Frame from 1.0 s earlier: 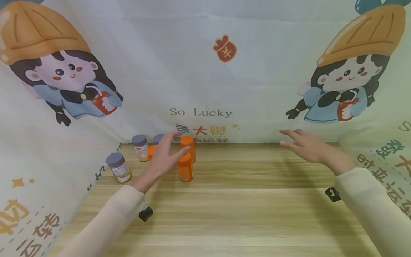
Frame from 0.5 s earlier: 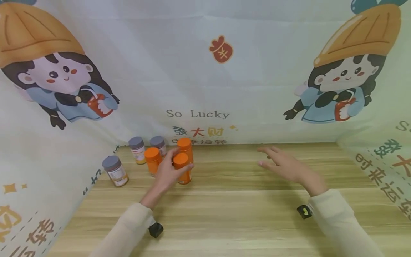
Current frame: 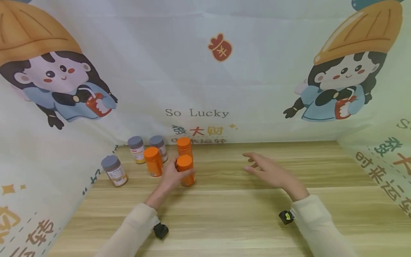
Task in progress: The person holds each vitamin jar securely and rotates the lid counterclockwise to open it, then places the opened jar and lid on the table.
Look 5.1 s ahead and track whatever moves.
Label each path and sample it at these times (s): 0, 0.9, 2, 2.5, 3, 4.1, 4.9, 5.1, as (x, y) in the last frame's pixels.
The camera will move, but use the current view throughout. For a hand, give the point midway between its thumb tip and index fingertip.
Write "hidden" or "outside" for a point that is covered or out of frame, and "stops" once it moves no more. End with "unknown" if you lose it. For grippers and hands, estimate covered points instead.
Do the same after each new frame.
orange vitamin jar: (186, 173) (212, 179) (224, 185) stops
orange jar lid: (184, 161) (214, 169) (231, 176) stops
left hand: (186, 161) (214, 175) (224, 182) stops
right hand: (236, 158) (223, 160) (225, 173) stops

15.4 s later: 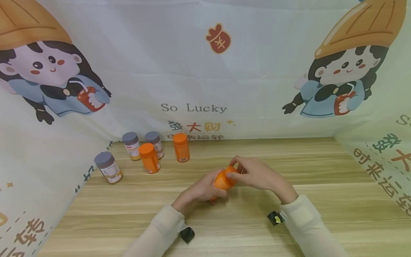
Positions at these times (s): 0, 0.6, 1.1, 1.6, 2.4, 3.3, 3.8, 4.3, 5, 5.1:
orange vitamin jar: (222, 183) (221, 183) (222, 183) (221, 183) (222, 183) (222, 183) (223, 182) (236, 179) (276, 159) (281, 158)
orange jar lid: (231, 173) (231, 173) (232, 173) (232, 173) (232, 174) (233, 174) (241, 170) (264, 153) (299, 147) (302, 148)
left hand: (223, 183) (223, 184) (222, 184) (222, 184) (222, 184) (223, 183) (223, 184) (238, 173) (268, 154) (273, 153)
right hand: (222, 169) (221, 169) (221, 169) (222, 170) (222, 170) (222, 173) (231, 168) (253, 151) (285, 144) (286, 144)

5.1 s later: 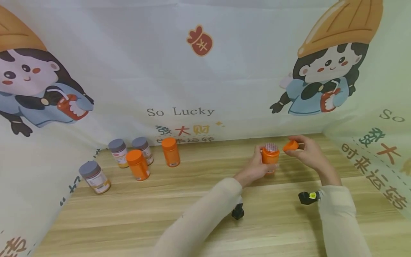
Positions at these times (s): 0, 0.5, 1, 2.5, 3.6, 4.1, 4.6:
orange jar lid: (291, 146) (297, 147) (295, 152) (290, 165) stops
orange vitamin jar: (171, 154) (171, 154) (171, 154) (171, 154) (175, 156) (190, 172) (211, 189)
orange jar lid: (169, 143) (169, 143) (169, 143) (169, 143) (175, 144) (193, 158) (217, 177)
left hand: (263, 153) (268, 152) (256, 160) (163, 150) (177, 148) (193, 167) (213, 181)
right hand: (275, 143) (282, 143) (281, 150) (282, 153) (246, 155) (236, 160) (211, 171)

